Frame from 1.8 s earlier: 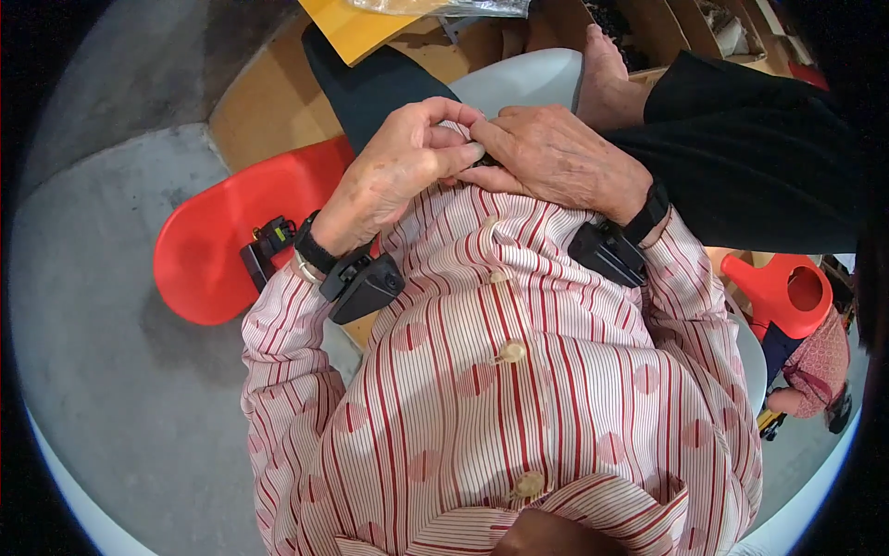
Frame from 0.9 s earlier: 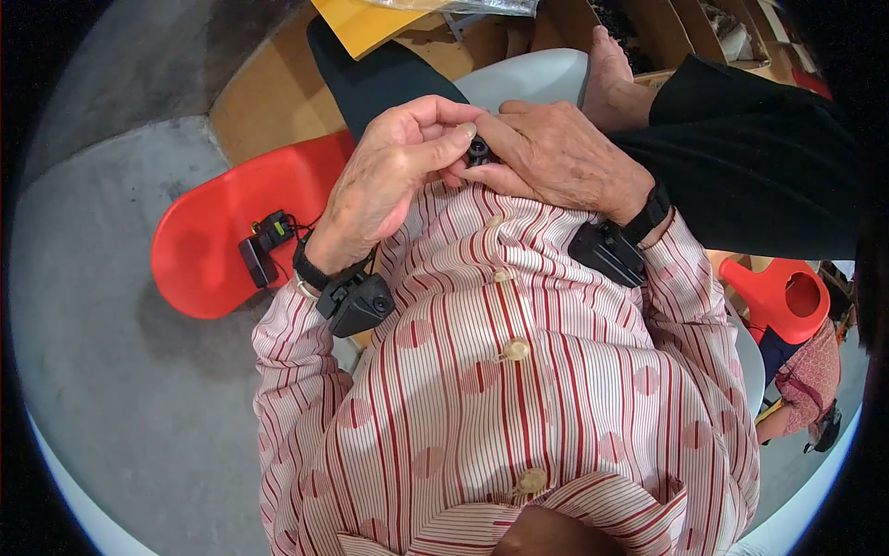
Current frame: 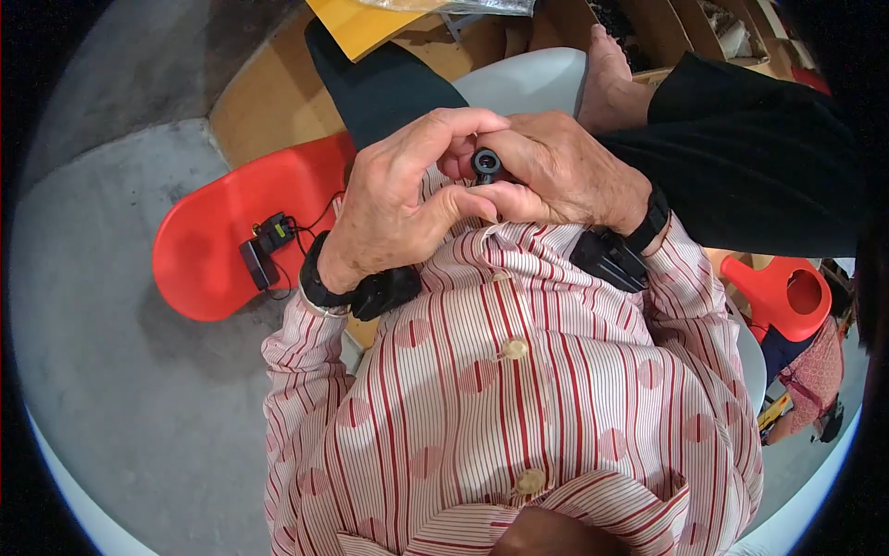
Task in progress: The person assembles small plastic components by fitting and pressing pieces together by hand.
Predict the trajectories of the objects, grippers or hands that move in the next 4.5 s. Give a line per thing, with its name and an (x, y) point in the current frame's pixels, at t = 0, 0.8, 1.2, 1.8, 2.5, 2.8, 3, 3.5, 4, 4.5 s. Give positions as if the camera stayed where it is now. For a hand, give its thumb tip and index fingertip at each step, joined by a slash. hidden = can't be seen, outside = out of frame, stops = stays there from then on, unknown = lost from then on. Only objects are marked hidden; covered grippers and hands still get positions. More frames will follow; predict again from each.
black plastic cord lock assembly: (485, 164) (493, 143) (468, 156) (467, 149) (495, 140) (501, 147) (497, 146) (491, 147) (484, 147) (471, 144)
left hand: (505, 218)/(492, 126) (499, 194)/(489, 115) (464, 165)/(476, 139) (462, 163)/(470, 136) (486, 157)/(502, 141) (495, 169)/(507, 145) (485, 167)/(502, 142) (484, 168)/(494, 144) (476, 164)/(486, 142) (460, 158)/(474, 136)
right hand: (476, 209)/(482, 160) (489, 197)/(477, 161) (481, 161)/(470, 175) (481, 140)/(475, 191) (504, 145)/(490, 131) (512, 143)/(504, 128) (511, 146)/(504, 128) (508, 146)/(505, 134) (499, 148)/(506, 135) (491, 148)/(496, 135)

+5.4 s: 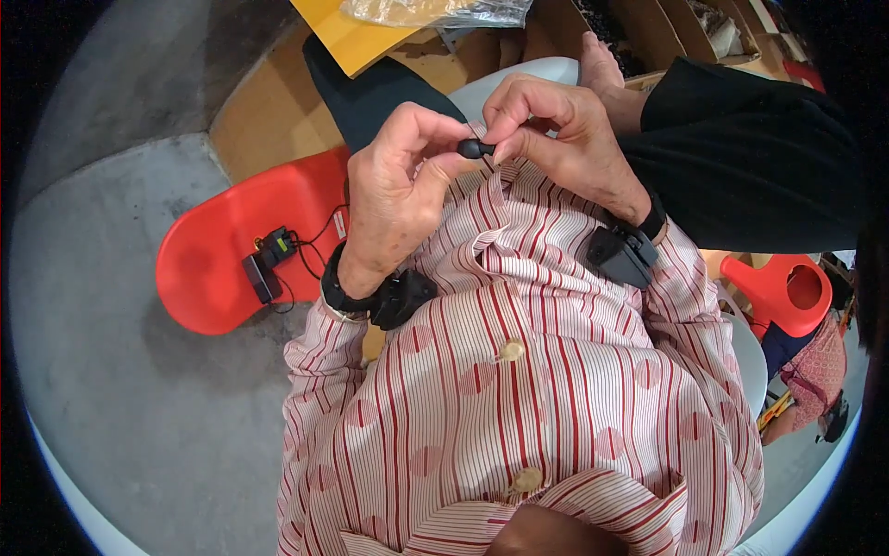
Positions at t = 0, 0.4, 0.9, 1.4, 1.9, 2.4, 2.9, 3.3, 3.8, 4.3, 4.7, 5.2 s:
black plastic cord lock assembly: (474, 149) (477, 166) (473, 168) (474, 162) (484, 123) (479, 131) hidden hidden hidden hidden hidden hidden
left hand: (467, 154)/(462, 134) (453, 170)/(458, 156) (446, 167)/(455, 158) (453, 169)/(462, 155) (466, 126)/(477, 112) (469, 137)/(478, 121) (489, 116)/(505, 105) (530, 95)/(542, 86) (533, 106)/(540, 96) (539, 105)/(536, 96) (533, 105)/(533, 100) (529, 109)/(534, 101)
right hand: (493, 151)/(498, 141) (487, 170)/(495, 155) (474, 187)/(475, 143) (480, 170)/(480, 139) (491, 128)/(501, 115) (490, 138)/(488, 139) (504, 118)/(508, 126) (540, 92)/(537, 98) (539, 102)/(543, 113) (535, 103)/(547, 119) (536, 114)/(553, 117) (543, 119)/(556, 114)

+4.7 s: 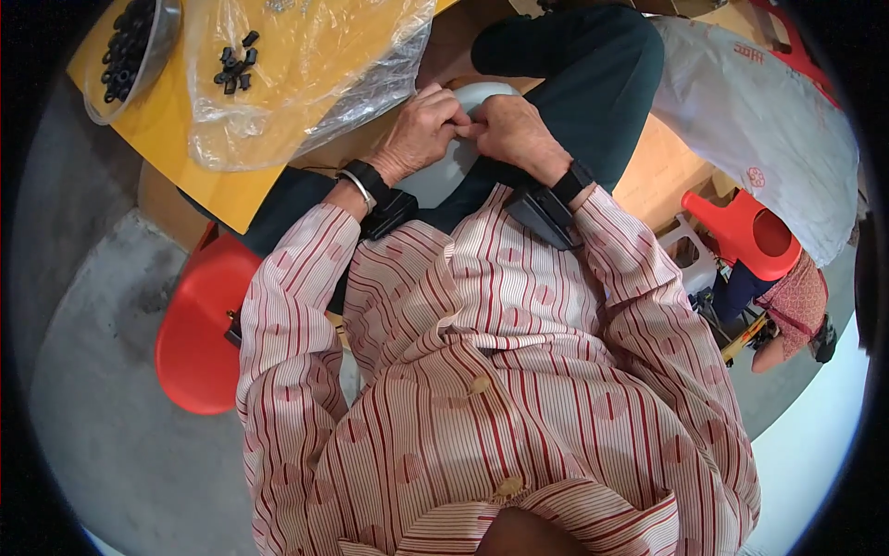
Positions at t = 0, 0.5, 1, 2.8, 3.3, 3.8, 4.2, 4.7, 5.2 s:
left hand: (459, 126)/(458, 122) (456, 130)/(460, 122) (466, 133)/(473, 126) (471, 139)/(475, 122) (470, 146)/(473, 99) (472, 142)/(468, 97) (471, 151)/(459, 89) (464, 147)/(463, 109) (463, 139)/(455, 129)
right hand: (464, 133)/(483, 130) (473, 136)/(485, 127) (481, 130)/(498, 121) (464, 84)/(475, 85) (455, 62)/(455, 70) (451, 69)/(453, 78) (447, 78)/(447, 86) (451, 70)/(446, 77) (469, 142)/(469, 107)

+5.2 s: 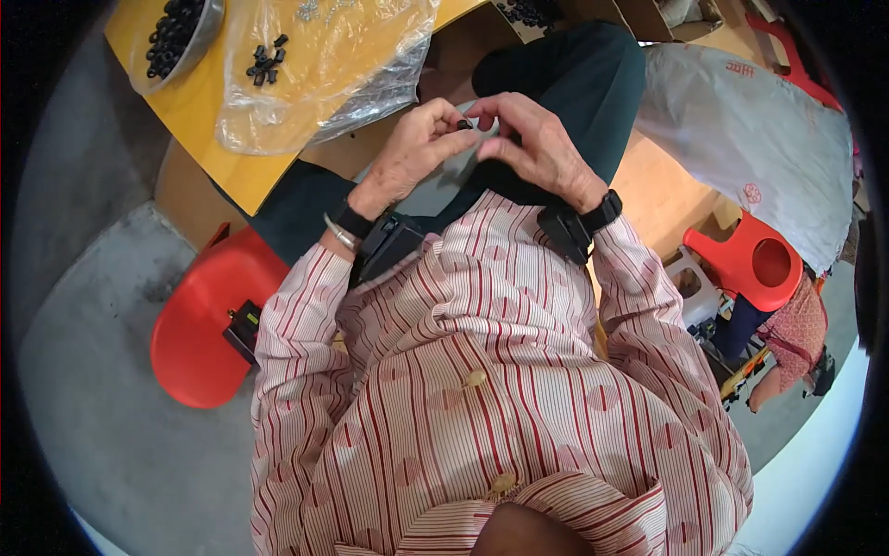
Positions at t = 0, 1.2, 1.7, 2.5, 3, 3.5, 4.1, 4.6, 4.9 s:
black plastic cord lock assembly: (464, 126) (463, 173) (483, 115) hidden hidden hidden hidden hidden hidden
round black hollow plastic shell: hidden hidden hidden hidden hidden (165, 38) (325, 46) (315, 66) (330, 69)
left hand: (474, 141)/(467, 131) (422, 150)/(436, 169) (382, 156)/(394, 170) (212, 89)/(222, 92) (191, 38)/(175, 33) (181, 30)/(163, 37) (335, 53)/(322, 41) (308, 77)/(314, 49) (334, 82)/(328, 51)
right hand: (478, 143)/(480, 111) (447, 198)/(458, 168) (473, 128)/(491, 105) (535, 60)/(540, 52) (528, 61)/(537, 63) (527, 59)/(535, 57) (374, 9)/outside (365, 1)/outside (366, 11)/(375, 4)

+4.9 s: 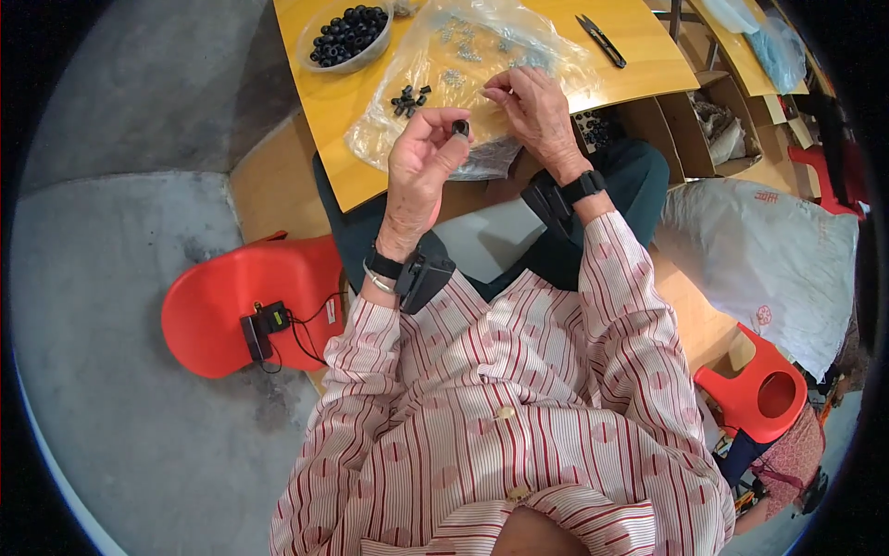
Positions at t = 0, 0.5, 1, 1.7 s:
round black hollow plastic shell: (460, 128) (476, 135) (480, 146) (471, 153)
small metal spring: (483, 92) (493, 135) hidden hidden
left hand: (461, 139)/(461, 114) (479, 150)/(477, 126) (482, 158)/(482, 137) (469, 164)/(476, 142)
right hand: (490, 93)/(498, 90) (504, 134)/(512, 126) (502, 144)/(506, 135) (492, 138)/(494, 127)

